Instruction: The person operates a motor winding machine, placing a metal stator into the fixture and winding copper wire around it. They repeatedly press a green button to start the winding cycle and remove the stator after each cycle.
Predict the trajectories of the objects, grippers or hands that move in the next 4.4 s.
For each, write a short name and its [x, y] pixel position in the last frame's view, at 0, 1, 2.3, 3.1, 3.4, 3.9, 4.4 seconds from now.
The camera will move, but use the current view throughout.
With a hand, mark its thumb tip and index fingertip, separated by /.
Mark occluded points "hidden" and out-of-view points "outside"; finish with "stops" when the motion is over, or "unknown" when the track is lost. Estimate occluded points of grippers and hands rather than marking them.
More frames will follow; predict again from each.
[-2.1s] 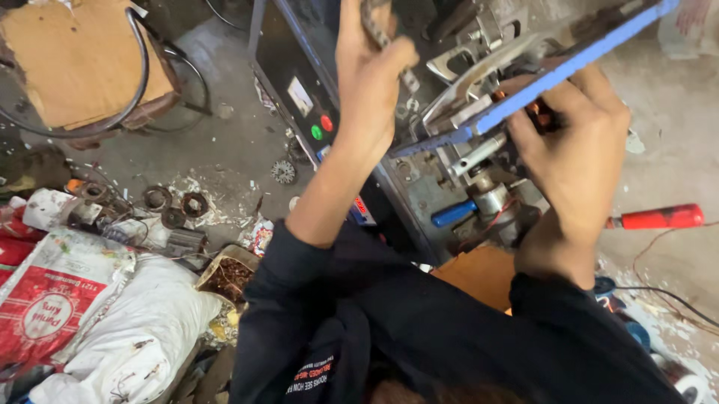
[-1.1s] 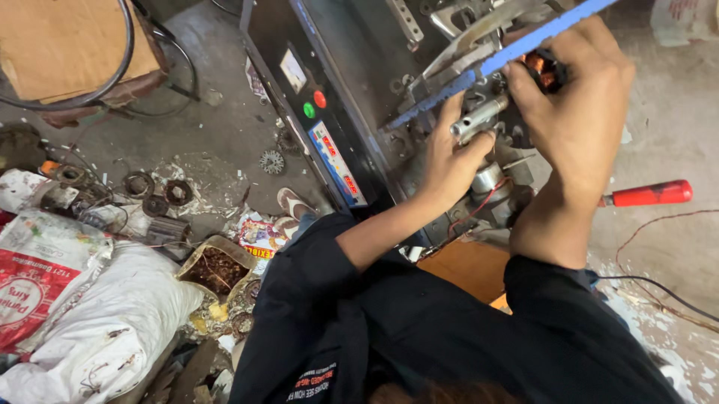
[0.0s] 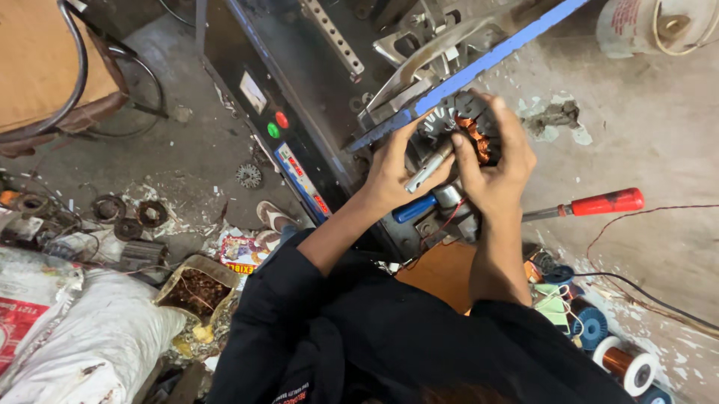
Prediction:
metal stator with copper windings and shaft: [457, 135] [474, 122] [504, 102] [463, 134] [467, 127] [463, 127] [477, 127]
left hand: [451, 158]/[425, 108] [440, 99]/[459, 83] [481, 83]/[502, 64] [283, 148]/[266, 132] [273, 148]/[256, 135] [367, 175]/[385, 177] [433, 112]/[449, 101]
right hand: [456, 133]/[495, 99] [472, 100]/[482, 86] [470, 91]/[478, 74] [456, 102]/[456, 82] [463, 107]/[461, 80] [457, 104]/[454, 79] [456, 105]/[454, 79]

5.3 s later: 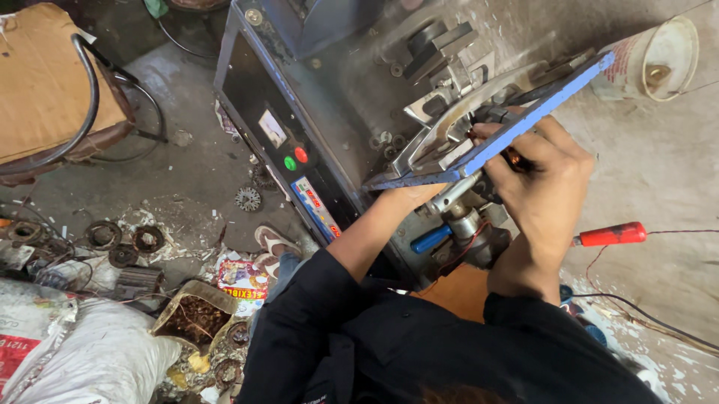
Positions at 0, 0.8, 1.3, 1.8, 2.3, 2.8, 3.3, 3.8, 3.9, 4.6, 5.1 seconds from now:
metal stator with copper windings and shaft: [494, 166] [490, 170] [486, 172] [485, 165] [485, 165] [488, 162] [482, 158] [480, 159] [481, 159] [488, 157] [488, 157]
left hand: [433, 138]/[451, 132] [438, 136]/[456, 129] [450, 153]/[461, 135] [457, 162]/[464, 132] [434, 161]/[447, 123] [442, 159]/[453, 130] [434, 156]/[455, 122] [460, 142]/[468, 117] [460, 142]/[472, 119] [467, 133]/[476, 123] [468, 138]/[477, 121]
right hand: [485, 147]/[488, 128] [485, 147]/[490, 127] [479, 156]/[481, 130] [476, 150]/[482, 123] [481, 151]/[481, 125] [483, 148]/[485, 122] [474, 145]/[477, 118] [473, 147]/[486, 124] stops

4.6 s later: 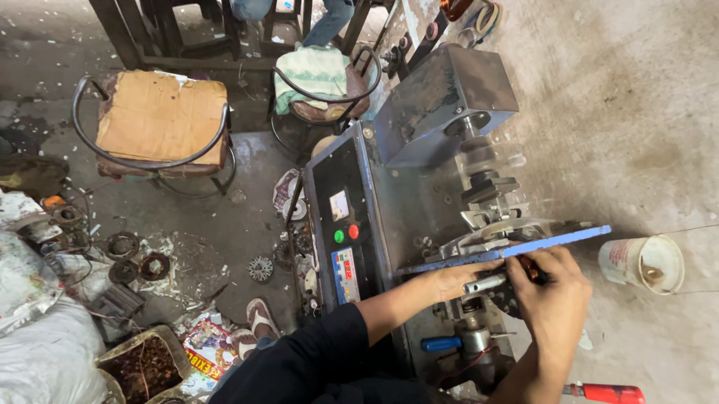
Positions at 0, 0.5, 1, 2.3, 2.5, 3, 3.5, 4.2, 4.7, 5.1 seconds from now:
metal stator with copper windings and shaft: [515, 281] [515, 279] [517, 280] [517, 281] [518, 281] [517, 279] [515, 286] [514, 285] [508, 295] [502, 293]
left hand: [497, 262]/[505, 259] [498, 265]/[506, 257] [499, 265]/[508, 258] [498, 263]/[506, 254] [503, 263]/[512, 260] [499, 264]/[504, 251] [471, 272]/[490, 257] [476, 274]/[490, 257] [486, 276]/[497, 267] [489, 273]/[499, 267]
right hand: [513, 260]/[525, 247] [512, 261]/[525, 247] [514, 260]/[528, 247] [513, 260]/[528, 248] [513, 259]/[526, 248] [510, 255]/[523, 238] [512, 266]/[517, 246] [511, 263]/[517, 246] [502, 279]/[512, 264] [503, 281]/[511, 266]

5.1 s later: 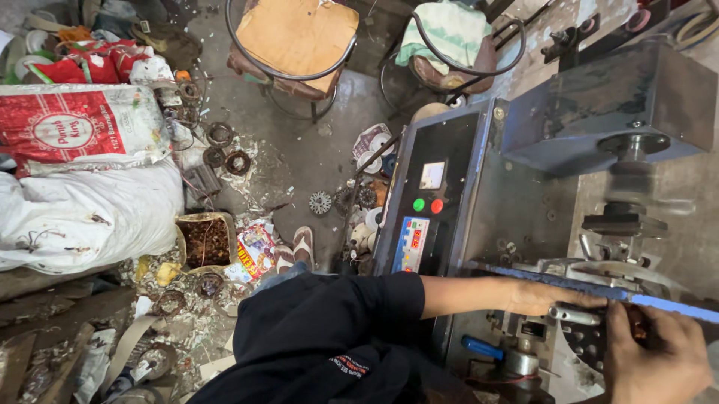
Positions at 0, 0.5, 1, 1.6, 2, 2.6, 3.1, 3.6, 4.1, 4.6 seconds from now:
metal stator with copper windings and shaft: [607, 329] [608, 328] [608, 328] [613, 327] [658, 340] [653, 353] [651, 351] [647, 350] [650, 334] [628, 333]
left hand: [597, 301]/[610, 301] [599, 305]/[608, 307] [549, 299]/[566, 288] [569, 308]/[573, 304] [546, 362]/[569, 360] outside [592, 301]/[602, 280] [567, 325]/[566, 331] [616, 352]/[623, 298] [610, 343]/[632, 311]
right hand: [620, 318]/[641, 308] [626, 313]/[648, 306] [644, 308]/[666, 294] [647, 313]/[670, 295] [651, 323]/[676, 306] [650, 330]/[675, 321] [661, 340]/[672, 334] [658, 341]/[664, 342] [659, 330]/[680, 319] [632, 325]/[689, 341]

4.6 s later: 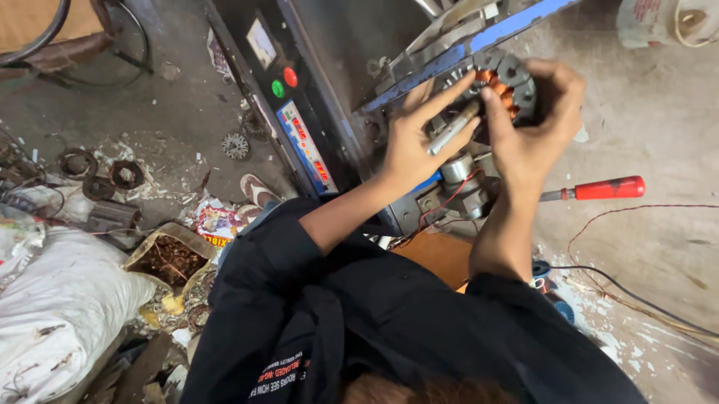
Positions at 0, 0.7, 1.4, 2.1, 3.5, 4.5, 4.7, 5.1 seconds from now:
metal stator with copper windings and shaft: [483, 99] [490, 107] [518, 100] [517, 92] [519, 91] [504, 106] [507, 104] [510, 92]
left hand: [475, 122]/[468, 76] [472, 130]/[484, 77] [477, 79]/[497, 67] [488, 64]/[501, 52] [485, 58]/[507, 47] [304, 166]/[299, 125] [303, 162]/[299, 121] [346, 142]/[355, 135]
right hand: [486, 85]/[536, 61] [492, 93]/[504, 84] [523, 80]/[535, 70] [522, 59]/[530, 46] [514, 57]/[522, 49] [514, 70]/[530, 61] [514, 70]/[528, 52] [507, 66]/[512, 32]

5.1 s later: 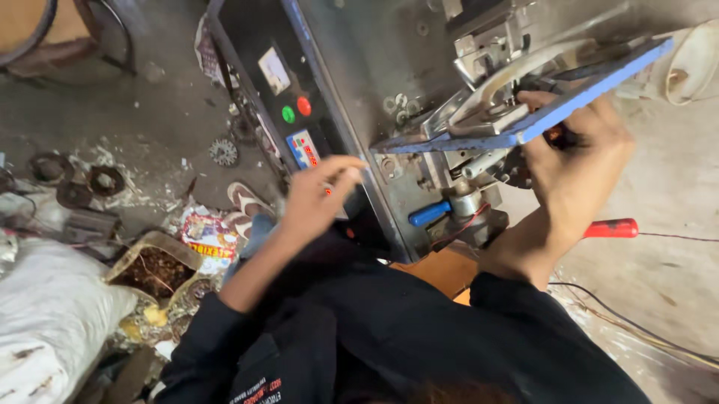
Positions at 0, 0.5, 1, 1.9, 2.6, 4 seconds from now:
left hand: [353, 174]/[361, 166] [470, 131]/[487, 110] [459, 122]/[473, 101] [474, 136]/[492, 108] [495, 126]/[505, 111] [489, 127]/[500, 117]
right hand: [526, 123]/[535, 93] [525, 117]/[534, 96] [528, 119]/[542, 96] [522, 128]/[543, 104] [519, 131]/[539, 111] [519, 135]/[545, 114]

